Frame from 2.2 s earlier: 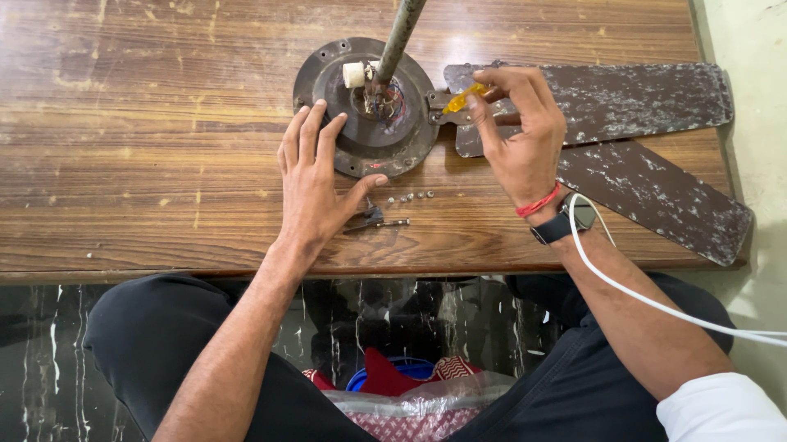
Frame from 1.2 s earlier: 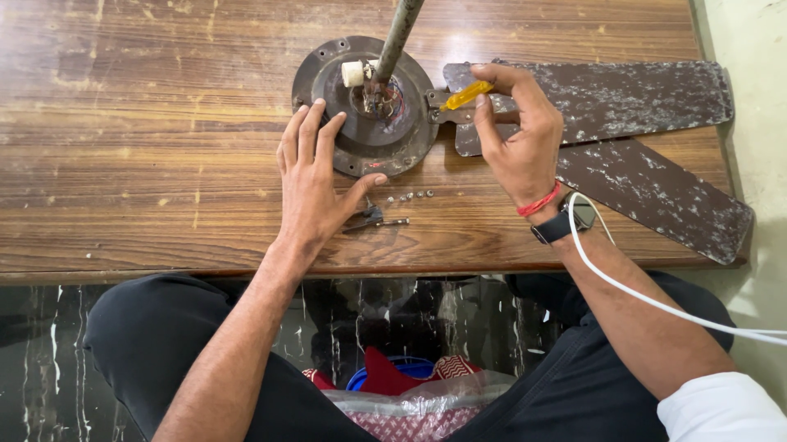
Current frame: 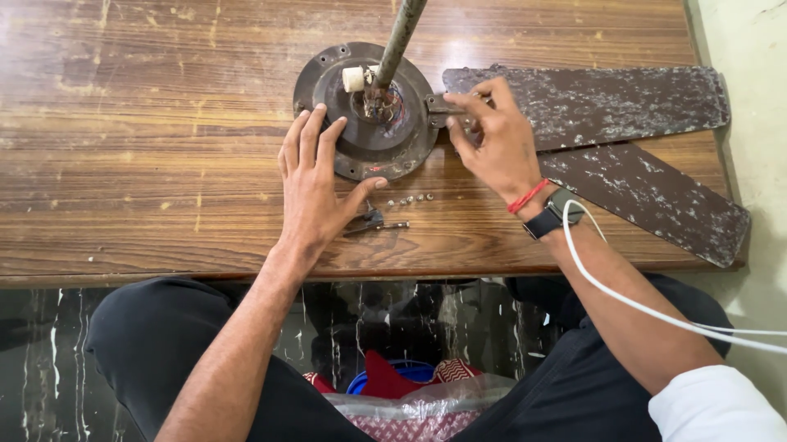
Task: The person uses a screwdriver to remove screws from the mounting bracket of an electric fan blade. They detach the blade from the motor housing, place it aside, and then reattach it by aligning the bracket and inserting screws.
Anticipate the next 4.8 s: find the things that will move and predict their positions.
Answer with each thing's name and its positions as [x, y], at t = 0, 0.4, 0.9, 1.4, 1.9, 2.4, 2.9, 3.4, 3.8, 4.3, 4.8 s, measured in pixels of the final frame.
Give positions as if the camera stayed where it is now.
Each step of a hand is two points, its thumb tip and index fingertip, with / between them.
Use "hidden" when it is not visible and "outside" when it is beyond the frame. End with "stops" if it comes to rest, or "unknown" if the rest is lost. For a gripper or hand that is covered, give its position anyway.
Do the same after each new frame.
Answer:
yellow screwdriver: [467, 113] [470, 113] [474, 114] [452, 175] hidden hidden hidden [466, 162] [455, 172] [447, 167] [449, 158]
fan motor housing with downrod: [366, 112] [367, 112] [366, 112] [365, 112] [365, 112] [366, 112] [369, 112] [366, 109] [372, 118] [359, 97] [370, 93]
brown fan blade with bracket: [585, 107] [585, 107] [585, 107] [585, 107] [585, 107] [590, 107] [601, 89] [629, 86] stops
small metal screw: [434, 119] [433, 120] [444, 107] [439, 187] [436, 193] [468, 172] stops
left hand: [383, 184]/[339, 120] [383, 183]/[338, 120] [382, 184]/[337, 120] [382, 182]/[337, 118] [382, 182]/[337, 118] [381, 181]/[338, 117] [380, 183]/[339, 119] [373, 173]/[335, 118] [360, 107]/[333, 49] outside outside
right hand: [455, 123]/[449, 105] [433, 130]/[431, 110] [448, 117]/[445, 104] [445, 193]/[441, 177] [440, 201]/[442, 185] [462, 158]/[458, 139] [476, 141]/[474, 129] [465, 173]/[453, 159] [467, 190]/[447, 151] [461, 202]/[450, 156] [449, 212]/[442, 162]

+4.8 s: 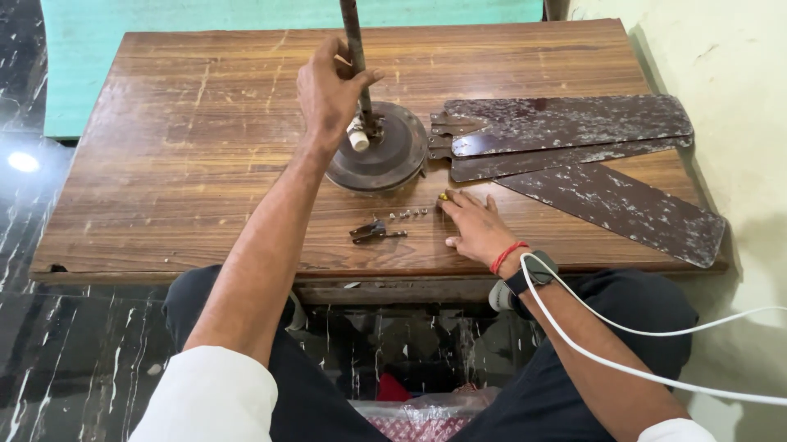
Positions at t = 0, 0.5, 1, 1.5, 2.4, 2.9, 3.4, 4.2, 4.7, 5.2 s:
left hand: [376, 71]/[353, 65] [372, 74]/[370, 54] [374, 83]/[346, 65] [367, 86]/[360, 70] [359, 89]/[348, 70] [356, 81]/[358, 55] [374, 72]/[364, 52] [374, 74]/[376, 49] [379, 71]/[356, 53] [356, 72]/[347, 49]

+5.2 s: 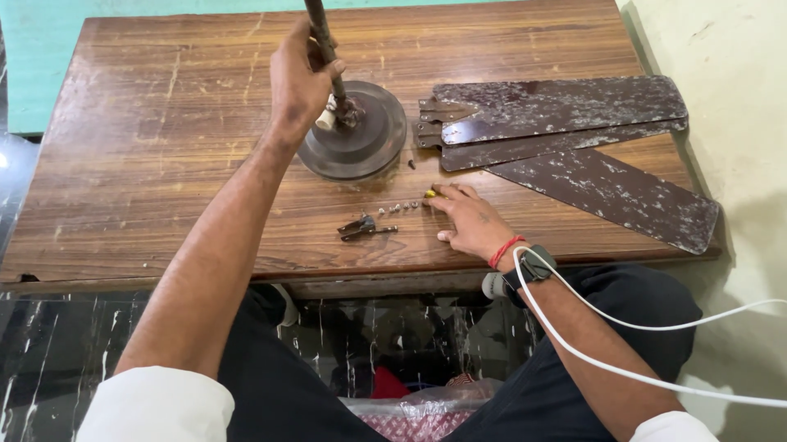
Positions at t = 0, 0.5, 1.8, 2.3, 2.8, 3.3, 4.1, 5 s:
fan motor housing with downrod: [352, 129] [350, 130] [352, 125] [350, 123] [343, 126] [339, 131] [325, 139] [270, 134]
left hand: [339, 62]/[329, 38] [331, 68]/[326, 39] [329, 66]/[326, 41] [336, 58]/[323, 47] [348, 31]/[337, 81] [262, 29]/[293, 63] [200, 85]/[227, 106] [243, 126]/[257, 118]

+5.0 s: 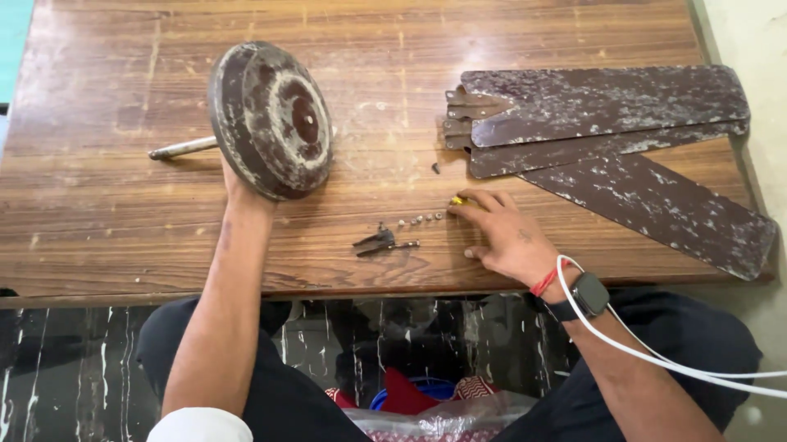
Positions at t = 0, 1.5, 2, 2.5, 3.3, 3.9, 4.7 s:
fan motor housing with downrod: [271, 120] [310, 126] [330, 133] [330, 127] [333, 130] [330, 139] [332, 137]
left hand: [238, 113]/[254, 100] [289, 128]/[306, 114] [305, 135]/[327, 125] [296, 129]/[320, 118] [282, 121]/[306, 120] [274, 130]/[311, 125] [305, 150]/[310, 148]
right hand: [470, 255]/[450, 207] [468, 225]/[458, 206] [468, 226]/[456, 208] stops

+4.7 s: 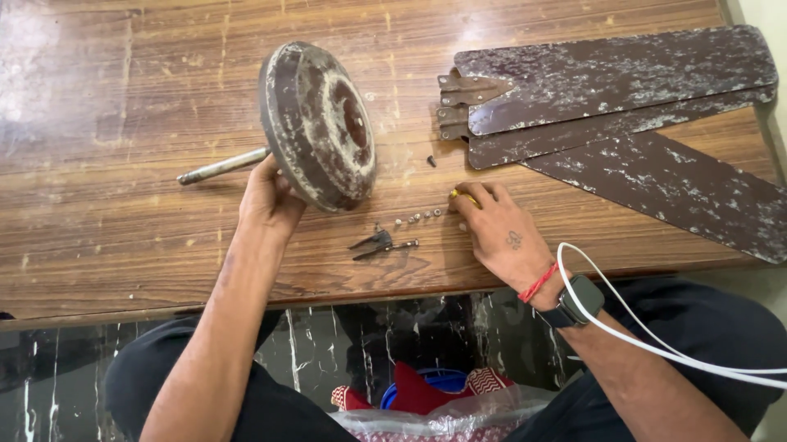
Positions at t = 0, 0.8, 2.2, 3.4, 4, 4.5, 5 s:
fan motor housing with downrod: [316, 126] [333, 112] [331, 135] stops
small metal screw: hidden hidden hidden [370, 194] [400, 218] [422, 248] [423, 247]
left hand: [288, 144]/[293, 140] [301, 114]/[284, 113] [348, 132]/[320, 93] [327, 126]/[293, 93] stops
right hand: [468, 224]/[456, 201] [472, 225]/[455, 201] [462, 224]/[454, 205] [378, 202]/[371, 191] [406, 226]/[405, 216] [428, 255]/[428, 243] [437, 234]/[438, 226]

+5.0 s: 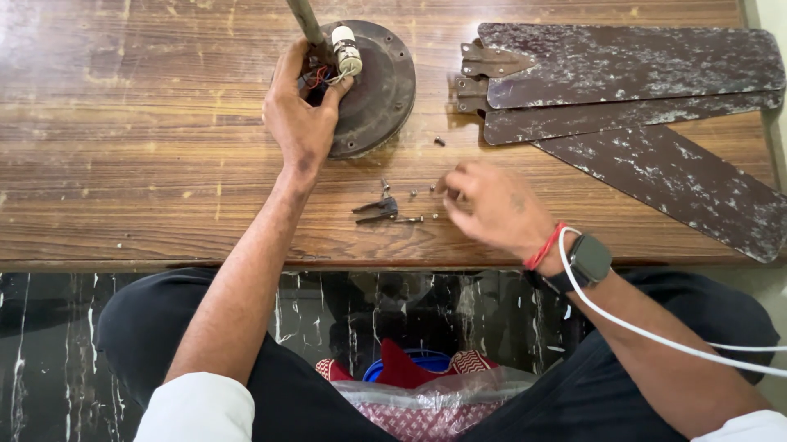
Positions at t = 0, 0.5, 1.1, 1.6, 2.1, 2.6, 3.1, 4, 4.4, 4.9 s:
small metal screw: [439, 141] [438, 142] [440, 193] [450, 209] [448, 209] hidden hidden hidden hidden hidden
small metal screw: [385, 185] [385, 185] [385, 185] [385, 185] [385, 185] [385, 179] [409, 186] [434, 198] hidden hidden
right hand: [450, 201]/[450, 193] [447, 148]/[443, 136] [447, 197]/[446, 190] [454, 214]/[453, 200] [442, 186]/[440, 178] [393, 185]/[381, 175] [409, 188]/[417, 178] [443, 203]/[443, 195] [422, 198]/[425, 187] [400, 225]/[393, 202]

